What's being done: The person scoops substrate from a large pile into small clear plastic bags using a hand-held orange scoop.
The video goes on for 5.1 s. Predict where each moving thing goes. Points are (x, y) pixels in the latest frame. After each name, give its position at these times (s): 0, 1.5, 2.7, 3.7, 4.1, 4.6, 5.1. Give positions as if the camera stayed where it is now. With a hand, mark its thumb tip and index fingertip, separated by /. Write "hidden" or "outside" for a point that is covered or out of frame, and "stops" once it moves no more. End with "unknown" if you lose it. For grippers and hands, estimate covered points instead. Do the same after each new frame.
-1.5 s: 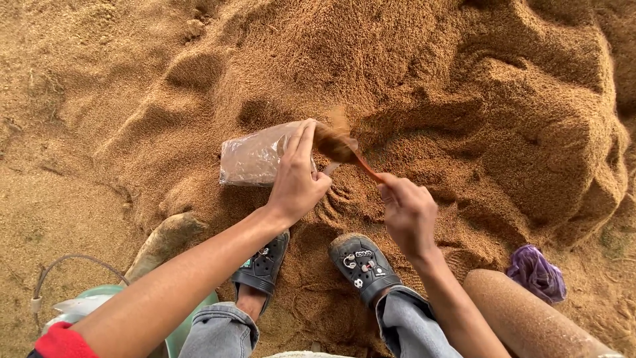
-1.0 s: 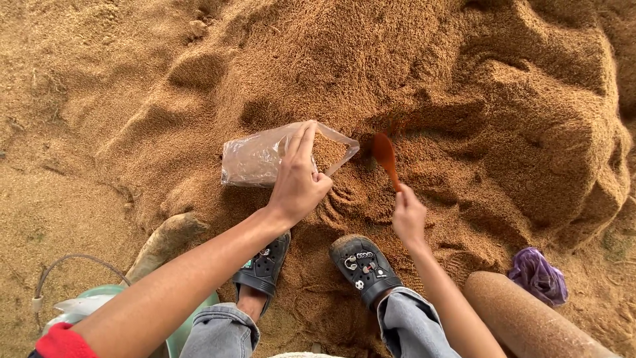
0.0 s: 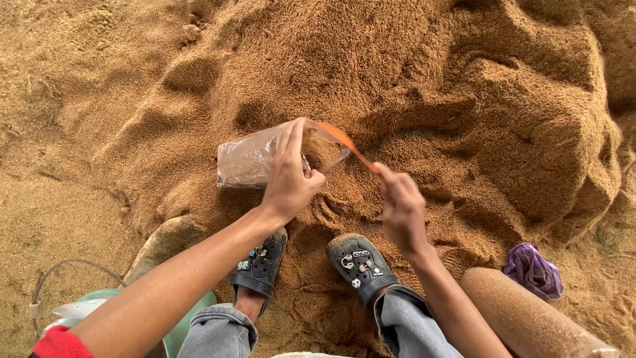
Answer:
orange plastic scoop: (349, 145) (398, 147) (374, 169) (426, 119) (383, 150) (390, 145) (336, 148)
right hand: (388, 185)/(378, 166) (421, 167)/(413, 170) (394, 186)/(388, 190) (437, 157)/(432, 145) (403, 169)/(393, 174) (420, 156)/(416, 165) (390, 175)/(370, 160)

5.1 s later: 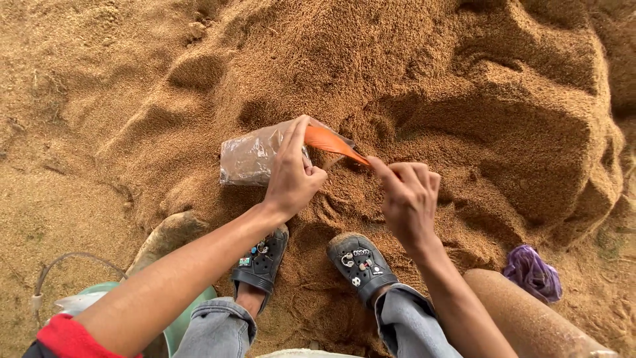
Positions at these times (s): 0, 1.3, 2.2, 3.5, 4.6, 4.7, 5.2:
orange plastic scoop: (340, 147) (378, 292) (342, 191) (343, 268) (360, 214) (363, 213) (369, 261)
small clear plastic bag: (275, 155) outside (347, 265) (325, 294) stops
left hand: (313, 172)/(308, 121) outside/(298, 324) (333, 301)/(357, 230) (281, 290)/(282, 292) (288, 271)/(281, 282) (283, 272)/(275, 279) (303, 263)/(286, 261)
right hand: (393, 175)/(373, 160) (452, 345)/(457, 356) (420, 222)/(416, 223) (367, 308)/(371, 316) (373, 226)/(370, 231) (376, 224)/(376, 231) (389, 268)/(398, 283)

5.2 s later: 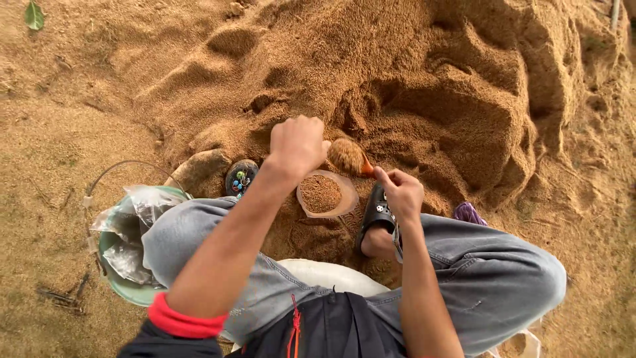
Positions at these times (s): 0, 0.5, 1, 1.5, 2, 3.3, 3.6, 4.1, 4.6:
orange plastic scoop: (361, 165) (379, 139) (342, 160) (355, 151) (365, 164) (355, 158) (360, 154) (358, 141) (335, 163)
left hand: (326, 145)/(314, 146) (310, 154)/(300, 141) (284, 152)/(275, 141) (294, 144)/(283, 141) (302, 147)/(288, 145) (291, 139)/(278, 147) (294, 142)/(278, 148) (296, 147)/(283, 146) (292, 142)/(279, 142)
right hand: (374, 166)/(378, 181) (388, 164)/(385, 156) (350, 173)/(346, 172) (363, 156)/(363, 172) (375, 176)/(374, 168) (365, 169)/(368, 177) (378, 174)/(373, 163) (364, 167)/(363, 156) (344, 176)/(343, 175)

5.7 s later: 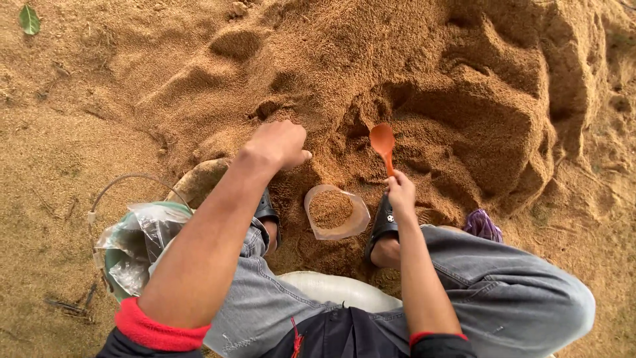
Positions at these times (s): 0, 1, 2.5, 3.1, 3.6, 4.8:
orange plastic scoop: (385, 149) (365, 173) (349, 172) (363, 195) (374, 160) (361, 197)
right hand: (390, 179)/(388, 172) (383, 179)/(382, 185) (361, 181)/(359, 185) (387, 200)/(389, 201) (387, 183)/(383, 180) (387, 202)/(387, 201)

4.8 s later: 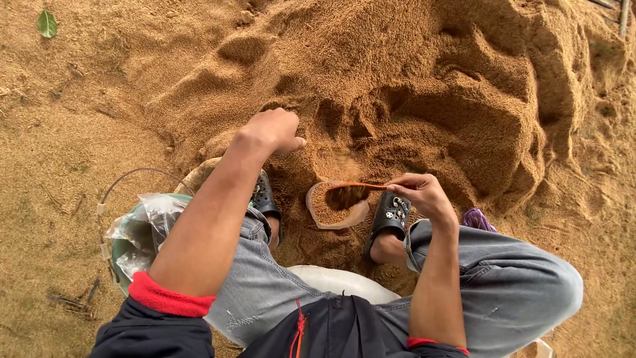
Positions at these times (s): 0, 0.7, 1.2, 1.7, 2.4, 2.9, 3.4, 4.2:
orange plastic scoop: (361, 185) (340, 173) (356, 165) (353, 188) (335, 178) (362, 167) (367, 153) (344, 173)
right hand: (385, 190)/(385, 189) (350, 190)/(348, 185) (374, 171)/(374, 177) (380, 188)/(378, 184) (348, 190)/(344, 188) (377, 169)/(377, 179) (392, 171)/(388, 166) (356, 182)/(353, 185)

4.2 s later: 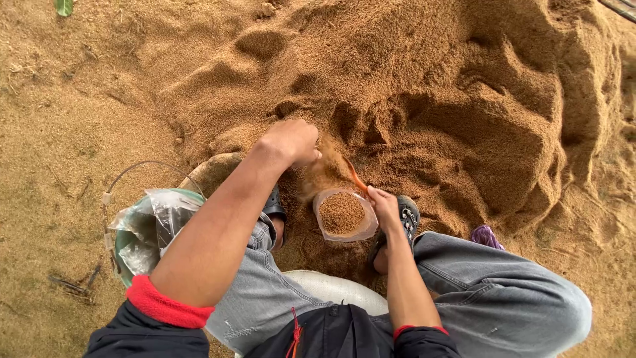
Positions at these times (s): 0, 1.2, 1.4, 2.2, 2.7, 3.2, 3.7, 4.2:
orange plastic scoop: (356, 178) (400, 157) (352, 169) (372, 173) (372, 203) (388, 160) (343, 178) (377, 172)
right hand: (368, 189)/(364, 192) (394, 183)/(394, 177) (362, 190)/(359, 187) (390, 177)/(387, 184) (401, 202)/(401, 202) (395, 185)/(395, 180) (355, 197)/(350, 194) (397, 182)/(394, 191)

